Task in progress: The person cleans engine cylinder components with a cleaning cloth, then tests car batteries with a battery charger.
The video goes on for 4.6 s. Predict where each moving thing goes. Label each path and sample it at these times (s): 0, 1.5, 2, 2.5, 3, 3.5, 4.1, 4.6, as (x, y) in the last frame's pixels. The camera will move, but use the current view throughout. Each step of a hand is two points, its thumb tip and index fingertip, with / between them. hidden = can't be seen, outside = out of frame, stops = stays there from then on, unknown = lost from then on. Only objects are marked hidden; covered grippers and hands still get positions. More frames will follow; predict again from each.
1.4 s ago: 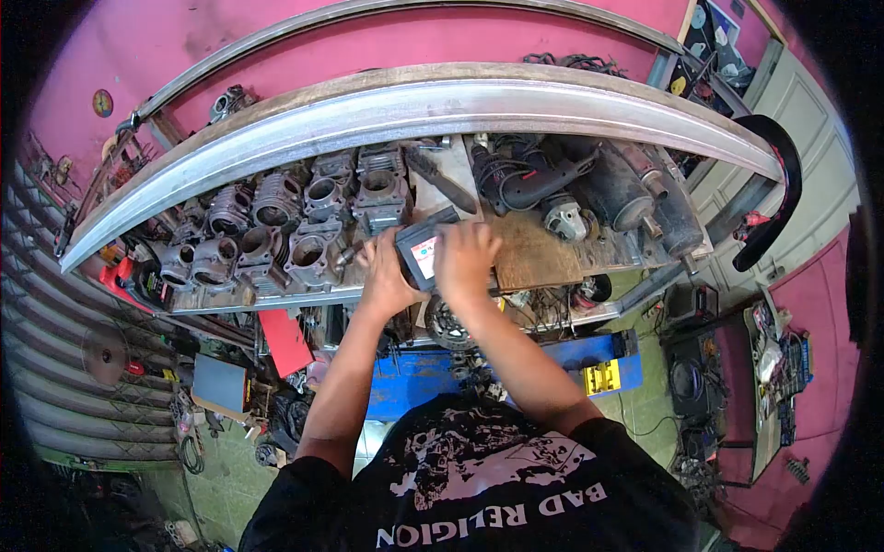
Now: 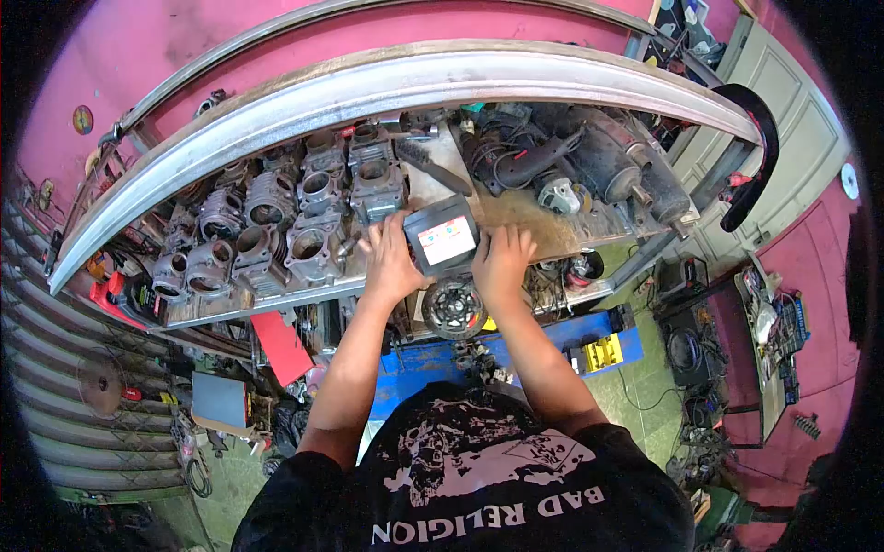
black motorcycle battery: (443, 236) (469, 215) (454, 220) (452, 221) (452, 217) (452, 215) (470, 234) (461, 215)
small dark cleaning cloth: hidden (515, 249) (463, 257) (451, 259) (479, 233) hidden hidden hidden
left hand: (432, 275)/(405, 213) (474, 263)/(474, 214) (450, 261)/(437, 190) (449, 264)/(437, 194) (450, 263)/(435, 187) (449, 261)/(431, 185) (465, 278)/(459, 210) (461, 250)/(441, 183)
right hand: (486, 238)/(494, 237) (502, 246)/(507, 240) (465, 254)/(451, 239) (456, 272)/(440, 259) (485, 249)/(470, 233) (475, 261)/(468, 249) (494, 258)/(475, 195) (489, 253)/(477, 188)

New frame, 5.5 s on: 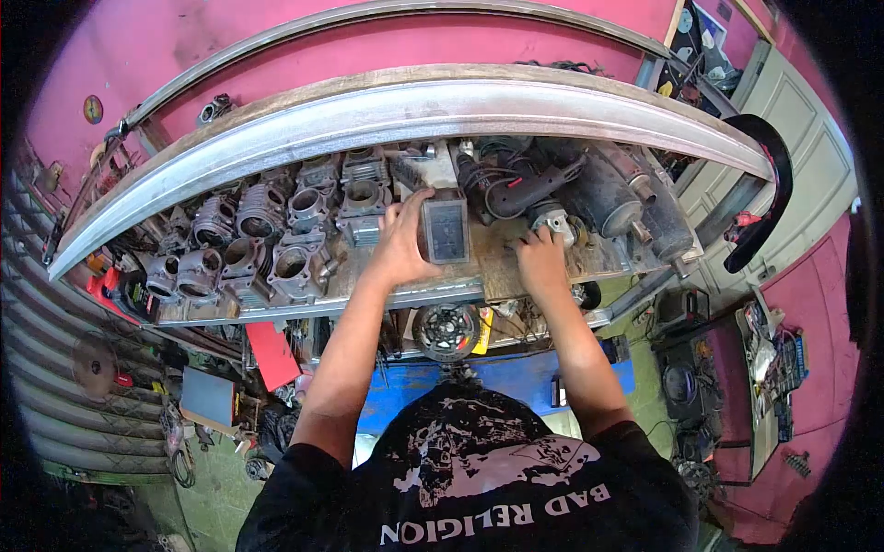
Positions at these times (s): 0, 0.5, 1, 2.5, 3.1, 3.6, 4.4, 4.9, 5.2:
black motorcycle battery: (445, 228) (442, 226) (433, 226) (445, 240) (440, 248) (432, 290) (453, 254) (453, 258) (450, 251)
small dark cleaning cloth: (514, 244) (461, 205) (430, 201) (510, 253) (510, 253) (510, 253) (510, 253) (471, 221) (463, 246)
left hand: (439, 271)/(429, 192) (437, 267)/(427, 190) (432, 263)/(425, 189) (432, 285)/(427, 211) (440, 303)/(418, 233) (421, 268)/(423, 268) (448, 295)/(430, 217) (450, 297)/(430, 218) (441, 295)/(430, 218)
right hand: (519, 256)/(518, 245) (469, 227)/(457, 209) (441, 225)/(434, 214) (480, 267)/(496, 244) (454, 243)/(463, 236) (440, 323)/(462, 263) (511, 254)/(490, 218) (498, 236)/(484, 220) (467, 286)/(449, 263)

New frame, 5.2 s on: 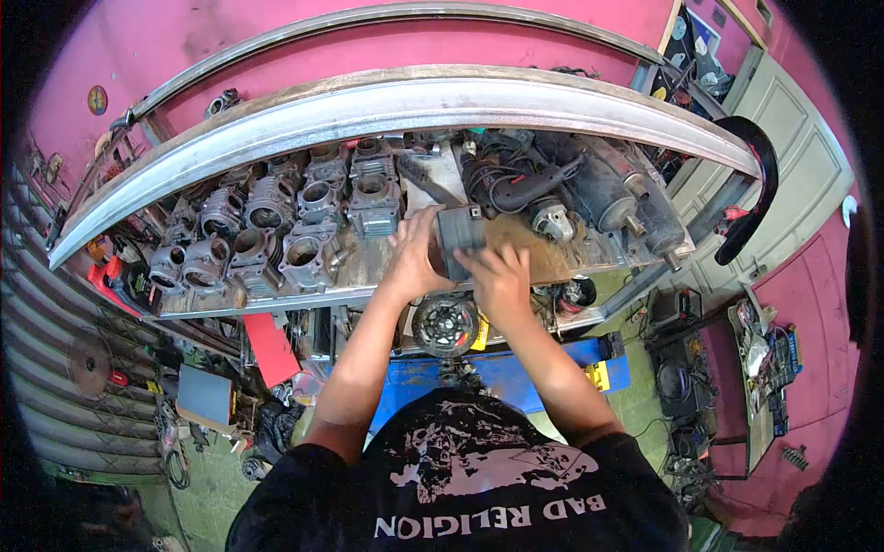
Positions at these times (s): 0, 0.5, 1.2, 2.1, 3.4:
small dark cleaning cloth: (473, 233) (460, 271) (483, 262) (509, 243) hidden
left hand: (451, 282)/(442, 208) (451, 276)/(440, 209) (456, 284)/(439, 209) (454, 278)/(434, 202) (453, 280)/(430, 228)
right hand: (476, 272)/(460, 250) (469, 287)/(453, 268) (491, 273)/(484, 258) (523, 247)/(521, 239) (480, 269)/(480, 212)

